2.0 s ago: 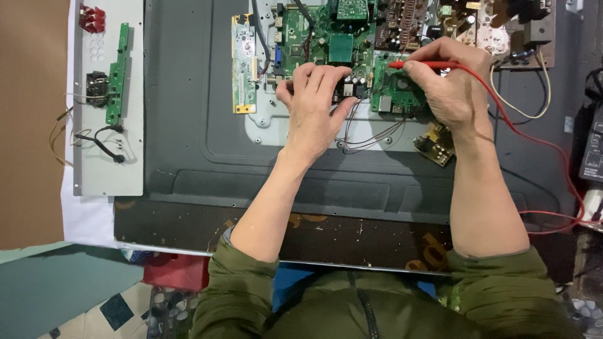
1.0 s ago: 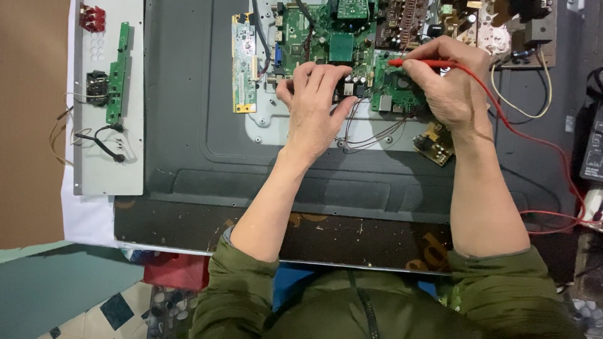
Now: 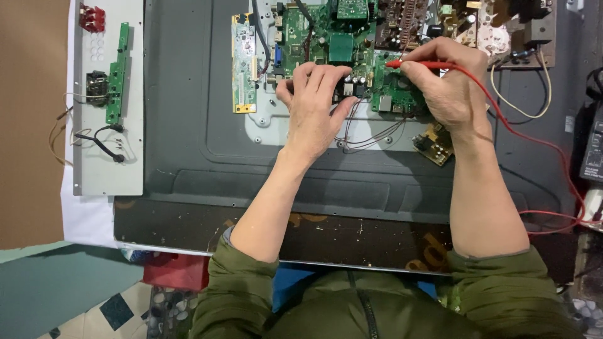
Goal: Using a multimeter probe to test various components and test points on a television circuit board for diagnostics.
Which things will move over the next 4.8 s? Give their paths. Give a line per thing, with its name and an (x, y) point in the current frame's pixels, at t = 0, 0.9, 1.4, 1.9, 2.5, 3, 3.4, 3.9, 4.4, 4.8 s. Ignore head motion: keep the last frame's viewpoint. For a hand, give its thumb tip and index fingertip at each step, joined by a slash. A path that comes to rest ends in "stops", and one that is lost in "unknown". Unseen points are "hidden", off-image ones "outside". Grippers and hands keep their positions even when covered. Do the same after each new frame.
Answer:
red multimeter probe: (419, 65) (426, 62) (439, 93) (424, 100) stops
left hand: (354, 97)/(347, 74) (354, 97)/(347, 75) (363, 100)/(345, 103) (363, 108)/(353, 109) stops
right hand: (403, 61)/(404, 60) (410, 64)/(413, 56) (424, 89)/(430, 83) (412, 97)/(408, 93) stops

